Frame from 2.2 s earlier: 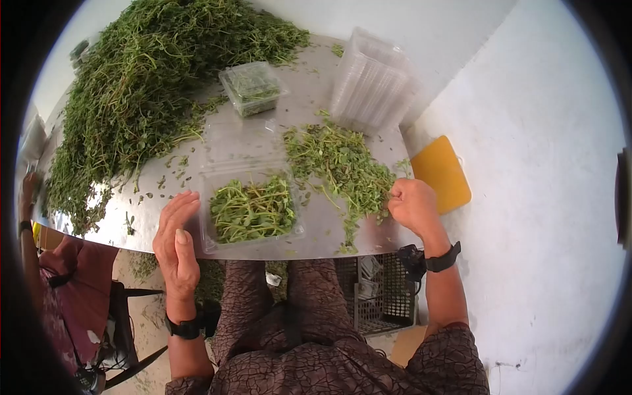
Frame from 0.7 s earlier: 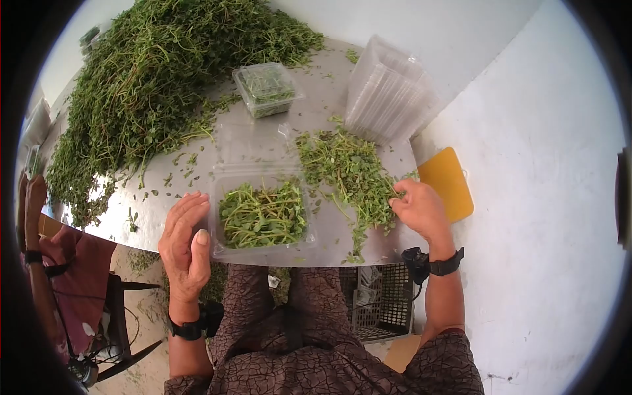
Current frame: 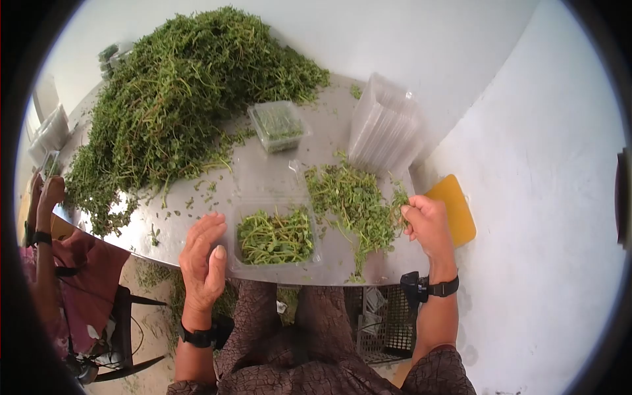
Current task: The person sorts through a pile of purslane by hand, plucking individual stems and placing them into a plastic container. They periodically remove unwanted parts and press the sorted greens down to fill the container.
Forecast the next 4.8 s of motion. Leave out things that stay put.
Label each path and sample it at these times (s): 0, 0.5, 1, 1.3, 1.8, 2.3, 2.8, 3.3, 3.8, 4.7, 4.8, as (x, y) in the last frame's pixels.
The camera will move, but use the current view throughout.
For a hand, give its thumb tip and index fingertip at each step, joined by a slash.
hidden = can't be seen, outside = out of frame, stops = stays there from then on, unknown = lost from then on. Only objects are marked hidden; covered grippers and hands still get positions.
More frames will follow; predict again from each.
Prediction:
small purslane sprig: (401, 207) (357, 215) (280, 240) (273, 261) (299, 329) (294, 331) (290, 329) (263, 290) (233, 256) (280, 308) (280, 307)
left hand: (223, 247)/(223, 227) (242, 241)/(256, 202) (286, 246)/(304, 225) (275, 260)/(303, 252) (303, 336)/(305, 336) (296, 339)/(294, 337) (288, 334)/(291, 332) (264, 296)/(270, 297) (236, 260)/(247, 266) (279, 313)/(287, 314) (280, 315)/(287, 314)
right hand: (402, 206)/(404, 218) (359, 214)/(355, 224) (291, 256)/(287, 254) (300, 290)/(290, 275) (312, 334)/(304, 318) (311, 339)/(304, 327) (307, 332)/(301, 329) (300, 290)/(289, 277) (306, 234)/(302, 207) (301, 311)/(297, 301) (302, 311)/(299, 302)

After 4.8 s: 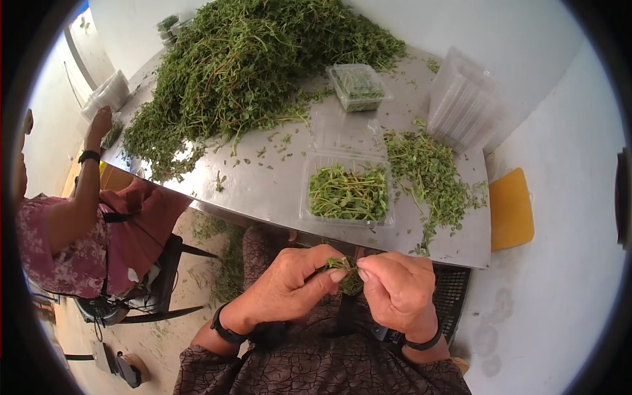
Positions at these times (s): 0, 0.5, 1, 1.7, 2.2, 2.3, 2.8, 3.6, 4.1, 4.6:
small purslane sprig: (343, 265) (345, 269) (359, 284) hidden hidden hidden hidden hidden hidden hidden
left hand: (342, 272)/(348, 273) (344, 279)/(346, 277) (350, 293)/(356, 281) (342, 195)/(355, 148) (330, 220)/(336, 190) (339, 219)/(339, 188) (342, 219)/(335, 190) (341, 220)/(334, 190) (330, 221)/(326, 191) (315, 234)/(319, 203)
right hand: (363, 273)/(364, 262) (358, 284)/(358, 268) (374, 276)/(372, 267) (390, 246)/(391, 240) (394, 198)/(394, 186) (382, 181)/(382, 165) (356, 191)/(355, 167) (344, 192)/(351, 173) (355, 192)/(361, 166) (368, 228)/(374, 215)

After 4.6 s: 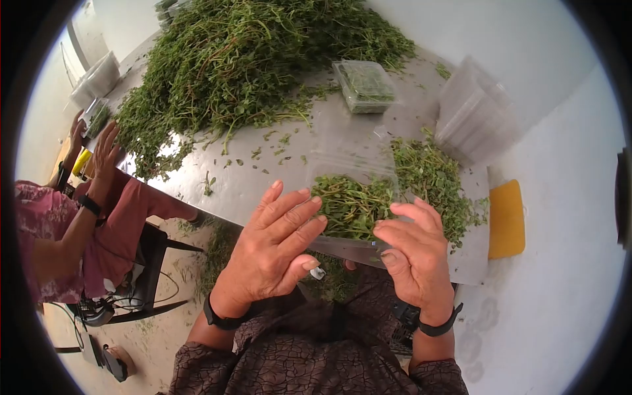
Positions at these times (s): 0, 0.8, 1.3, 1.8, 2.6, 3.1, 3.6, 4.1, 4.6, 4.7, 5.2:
open clear clamshell container of purslane: (353, 205) (353, 205) (354, 208) (319, 213) (296, 222) (280, 235) (267, 264) (267, 275) (271, 229) (271, 217) (259, 213)
large handful of purslane: hidden (269, 70) (269, 70) (269, 70) (251, 76) (267, 101) (309, 128) (379, 161) (425, 173) (424, 170) (409, 178)
left hand: (319, 259)/(321, 219) (268, 212)/(270, 190) (312, 247)/(317, 233) (278, 254)/(284, 247) (260, 263)/(264, 259) (247, 280)/(248, 271) (231, 298)/(229, 294) (225, 300)/(225, 303) (233, 264)/(233, 264) (239, 256)/(241, 256) (230, 254)/(233, 254)
right hand: (376, 253)/(381, 235) (451, 211)/(455, 191) (407, 143)/(409, 128) (288, 77)/(274, 23) (255, 78)/(239, 70) (289, 97)/(263, 91) (341, 138)/(314, 131) (417, 189)/(397, 175) (470, 208)/(457, 190) (473, 216)/(458, 190) (360, 134)/(345, 96)

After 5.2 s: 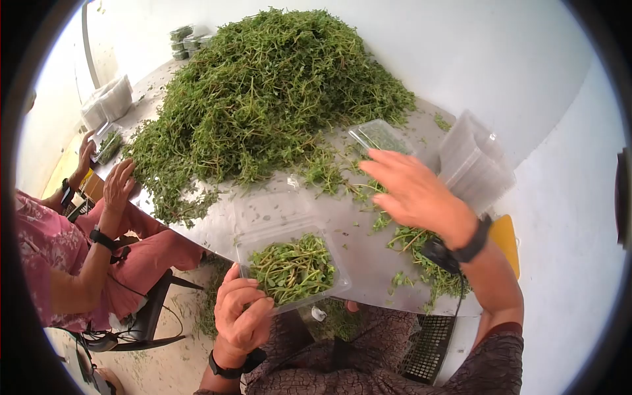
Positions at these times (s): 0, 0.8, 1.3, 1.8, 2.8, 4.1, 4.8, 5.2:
open clear clamshell container of purslane: (291, 267) (320, 248) (340, 240) (343, 242) (347, 236) stops
large handful of purslane: (420, 235) (441, 222) (437, 233) stops
thin purslane stem: hidden hidden hidden hidden hidden hidden (390, 341) (324, 283)
left hand: (264, 303)/(270, 303) (294, 283)/(301, 280) (311, 279)/(326, 269) (313, 283)/(319, 256) (315, 275)/(323, 262) (372, 323)/(390, 302) (374, 355)/(381, 351) (314, 292)/(324, 278)
right hand: (380, 198)/(368, 164) (393, 252)/(396, 238) (433, 281)/(443, 250) (486, 208)/(504, 182) (481, 265)/(489, 242) (399, 319)/(397, 311) (387, 323)/(380, 324) (428, 251)/(413, 247)

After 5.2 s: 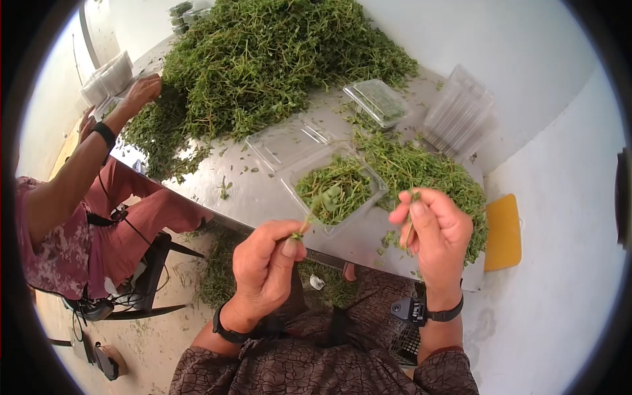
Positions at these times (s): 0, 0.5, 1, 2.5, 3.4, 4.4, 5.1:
open clear clamshell container of purslane: (334, 188) (334, 188) (334, 188) (334, 188) (328, 201) (327, 208) (327, 208)
thin purslane stem: (301, 229) (281, 213) (325, 265) hidden hidden hidden hidden
left hand: (290, 238)/(302, 223) (276, 224)/(285, 212) (320, 273)/(323, 266) (325, 192)/(334, 179) (294, 246)/(308, 235) (322, 270)/(319, 228) (322, 264)/(316, 228)
right hand: (416, 201)/(400, 197) (368, 179)/(365, 156) (342, 268)/(333, 248) (388, 263)/(378, 249) (386, 255)/(383, 243) (352, 205)/(356, 175) (344, 205)/(344, 178)

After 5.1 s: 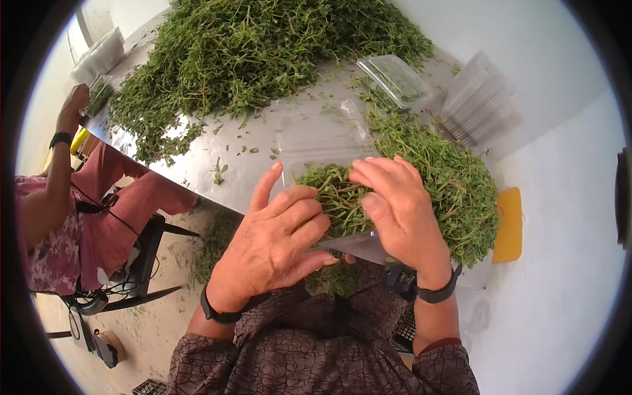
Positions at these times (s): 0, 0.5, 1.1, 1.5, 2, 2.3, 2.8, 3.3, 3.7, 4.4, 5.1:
leafy purslane sprig: hidden hidden hidden hidden hidden (486, 221) (486, 221) (487, 223) (525, 206) (467, 241) (343, 242)
left hand: (330, 263)/(326, 223) (342, 262)/(336, 212) (340, 267)/(325, 208) (338, 262)/(325, 211) (324, 274)/(302, 202) (320, 304)/(296, 251) (316, 267)/(325, 251) (314, 244)/(329, 229) (313, 245)/(332, 228) (381, 286)/(399, 238) (359, 266)/(380, 218)
right hand: (360, 199)/(361, 166) (352, 240)/(358, 193) (412, 228)/(397, 176) (357, 243)/(363, 190) (441, 233)/(437, 179) (470, 244)/(484, 213) (468, 258)/(473, 233) (486, 228)/(490, 221) (527, 205)/(530, 195) (470, 233)/(462, 218) (353, 269)/(361, 255)

